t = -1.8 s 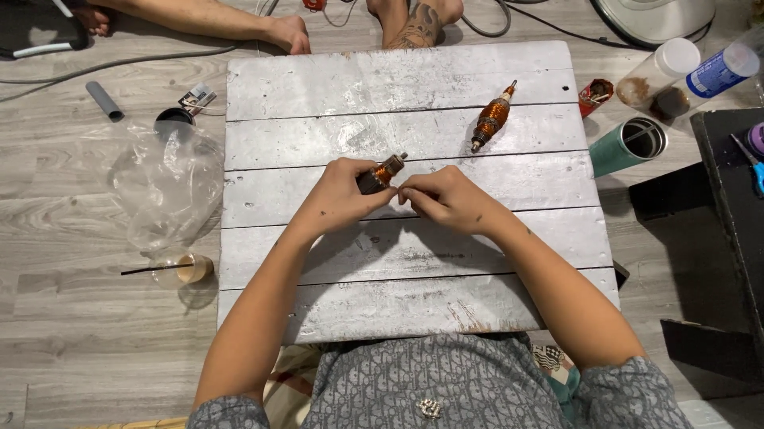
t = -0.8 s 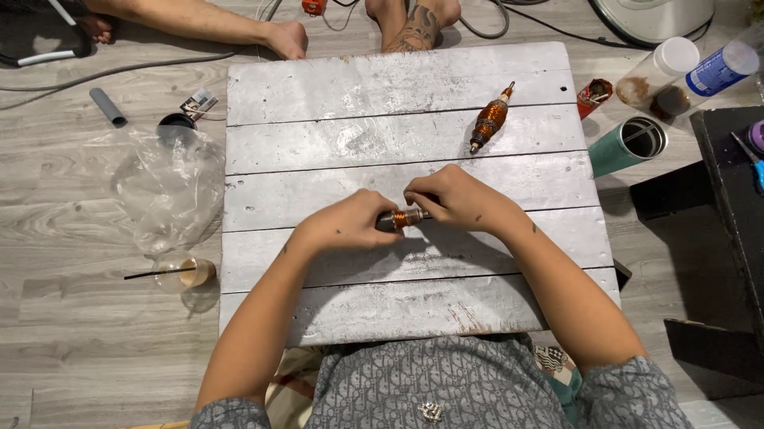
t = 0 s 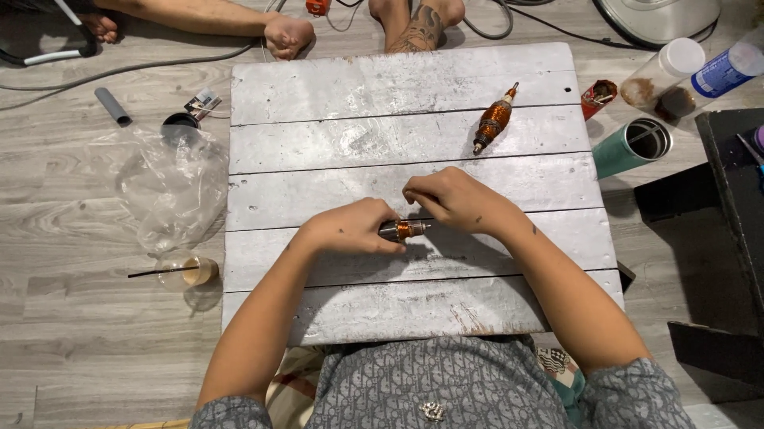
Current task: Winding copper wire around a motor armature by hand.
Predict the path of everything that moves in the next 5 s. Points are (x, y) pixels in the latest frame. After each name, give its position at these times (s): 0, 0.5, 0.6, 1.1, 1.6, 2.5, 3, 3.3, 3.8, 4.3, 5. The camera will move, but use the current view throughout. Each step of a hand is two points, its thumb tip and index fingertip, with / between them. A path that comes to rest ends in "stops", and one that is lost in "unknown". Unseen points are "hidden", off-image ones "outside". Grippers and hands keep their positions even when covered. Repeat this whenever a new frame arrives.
copper-wound motor armature: (394, 230) (377, 182) (374, 187) (387, 199) (394, 231) (384, 201) (388, 223) (381, 189) (389, 218) (385, 212) (385, 214)
left hand: (401, 243)/(386, 243) (390, 199)/(380, 207) (392, 204)/(381, 211) (391, 219)/(381, 221) (395, 243)/(381, 243) (394, 225)/(383, 223) (392, 238)/(379, 241) (389, 206)/(380, 210) (395, 236)/(379, 238) (399, 227)/(390, 230) (393, 228)/(387, 232)
right hand: (413, 191)/(407, 198) (407, 210)/(407, 213) (409, 207)/(406, 209) (408, 213)/(394, 210) (415, 199)/(410, 213) (409, 211)/(396, 215) (411, 203)/(398, 203) (410, 202)/(398, 201) (410, 209)/(399, 207) (415, 194)/(407, 200) (412, 200)/(406, 204)

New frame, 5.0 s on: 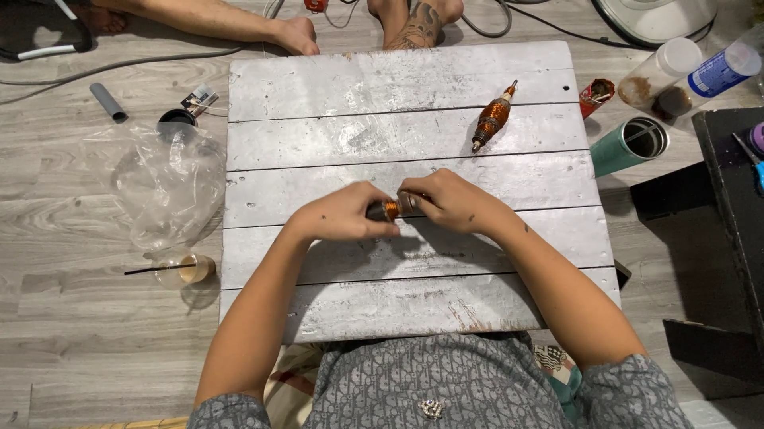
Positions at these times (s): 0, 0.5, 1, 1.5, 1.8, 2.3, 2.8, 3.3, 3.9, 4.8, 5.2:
copper-wound motor armature: (383, 211) (371, 191) (377, 210) (385, 226) (374, 197) (381, 211) (380, 228) (383, 229) (379, 220) (368, 189) (387, 213)
left hand: (392, 225)/(385, 229) (381, 207)/(366, 215) (382, 225)/(367, 232) (394, 240)/(372, 245) (379, 212)/(364, 221) (393, 225)/(374, 232) (375, 242)/(361, 247) (375, 241)/(364, 245) (376, 235)/(364, 237) (388, 203)/(379, 211) (392, 231)/(374, 237)
right hand: (411, 197)/(405, 202) (401, 211)/(390, 211) (406, 202)/(395, 204) (407, 189)/(397, 197) (405, 200)/(401, 205) (408, 194)/(405, 205) (403, 212)/(407, 219) (396, 201)/(400, 206) (394, 202)/(399, 210) (409, 180)/(400, 197) (404, 195)/(403, 207)

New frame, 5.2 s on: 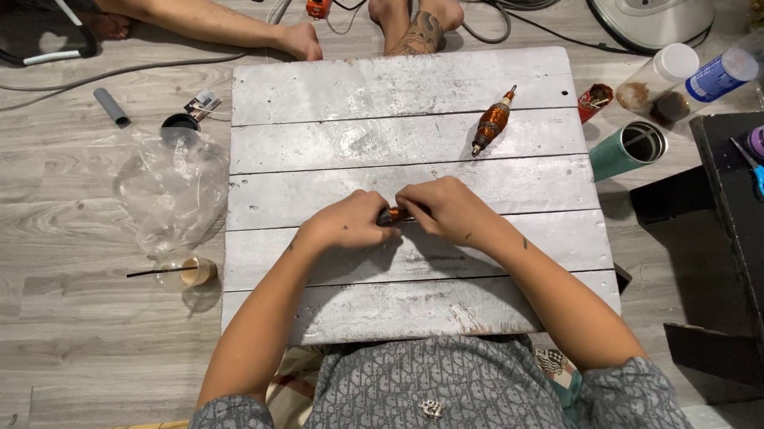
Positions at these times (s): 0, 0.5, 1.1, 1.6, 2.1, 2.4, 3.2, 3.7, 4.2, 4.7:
copper-wound motor armature: (388, 216) (374, 186) (392, 227) (388, 219) (376, 187) (381, 203) (382, 190) (393, 218) (390, 198) (393, 211)
left hand: (393, 233)/(375, 239) (389, 199)/(374, 207) (394, 240)/(373, 245) (386, 233)/(373, 238) (387, 201)/(376, 208) (401, 214)/(390, 221) (391, 204)/(381, 209) (402, 230)/(394, 233) (394, 211)/(388, 217) (406, 223)/(401, 225)
right hand: (405, 197)/(403, 209) (404, 196)/(400, 213) (416, 201)/(403, 203) (410, 210)/(404, 211) (410, 198)/(409, 207) (416, 192)/(411, 207) (409, 201)/(413, 215) (417, 197)/(416, 209) (411, 201)/(416, 209) (421, 204)/(421, 212)

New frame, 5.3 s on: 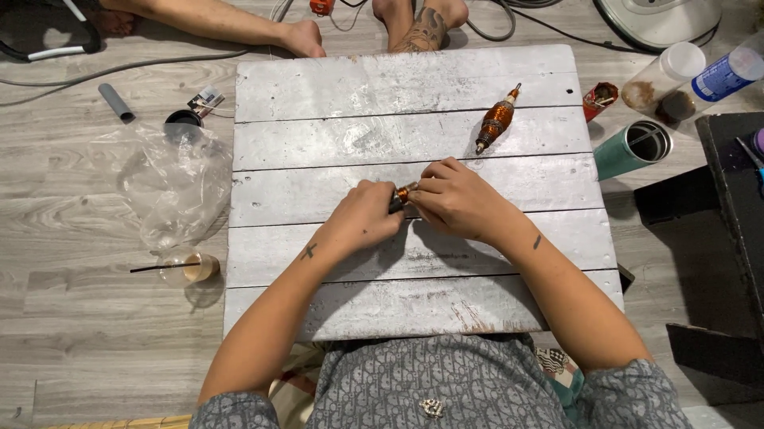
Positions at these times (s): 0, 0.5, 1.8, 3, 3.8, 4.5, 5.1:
copper-wound motor armature: (396, 200) (381, 174) (238, 112) (404, 212) (406, 215) (395, 197) (399, 204)
left hand: (398, 211)/(387, 215) (400, 175)/(387, 197) (226, 88)/(249, 104) (414, 229)/(393, 219) (413, 230)/(396, 229) (408, 209)/(395, 204) (409, 217)/(399, 201)
right hand: (411, 196)/(420, 202) (421, 188)/(416, 192) (434, 154)/(427, 155) (422, 187)/(427, 196) (421, 189)/(418, 190) (417, 187)/(415, 188) (413, 181)/(411, 180)

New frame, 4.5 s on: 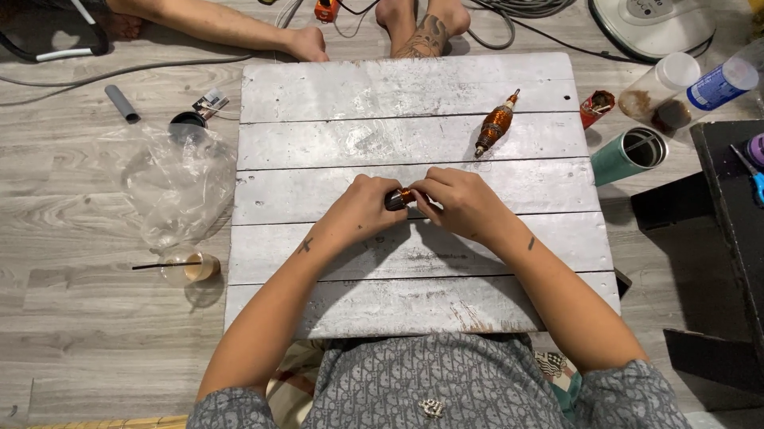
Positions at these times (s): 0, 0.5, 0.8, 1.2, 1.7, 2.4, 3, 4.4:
copper-wound motor armature: (396, 199) (401, 206) (396, 199) (383, 176) (391, 187) (396, 199) stops
left hand: (410, 211)/(396, 206) (411, 219)/(401, 204) (408, 212)/(398, 198) (401, 185)/(389, 182) (407, 202)/(397, 186) (410, 214)/(400, 201) (399, 210)/(395, 178) (402, 213)/(393, 192)

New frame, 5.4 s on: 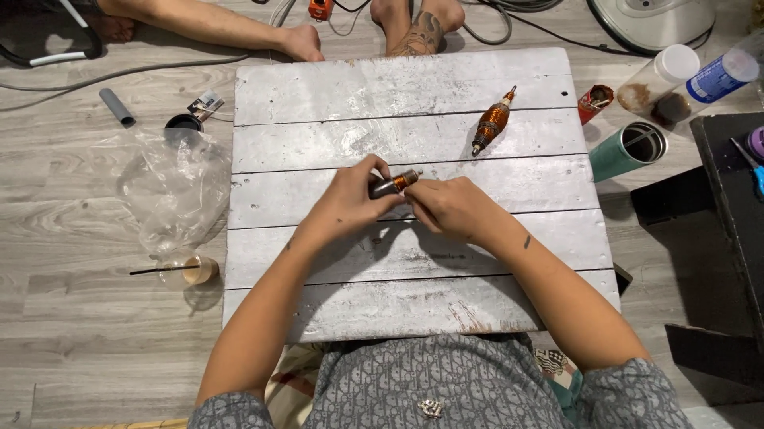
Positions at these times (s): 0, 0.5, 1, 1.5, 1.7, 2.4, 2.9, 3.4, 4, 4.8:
copper-wound motor armature: (387, 187) (394, 210) (382, 177) (390, 210) (383, 201) (380, 180) (388, 199) (385, 188) (386, 198) (384, 189)
left hand: (399, 203)/(387, 182) (403, 225)/(396, 204) (394, 195)/(380, 173) (397, 225)/(387, 206) (395, 217)/(382, 196) (393, 193)/(379, 174) (397, 215)/(388, 193) (396, 206)/(388, 185) (401, 213)/(391, 193) (400, 204)/(389, 186)

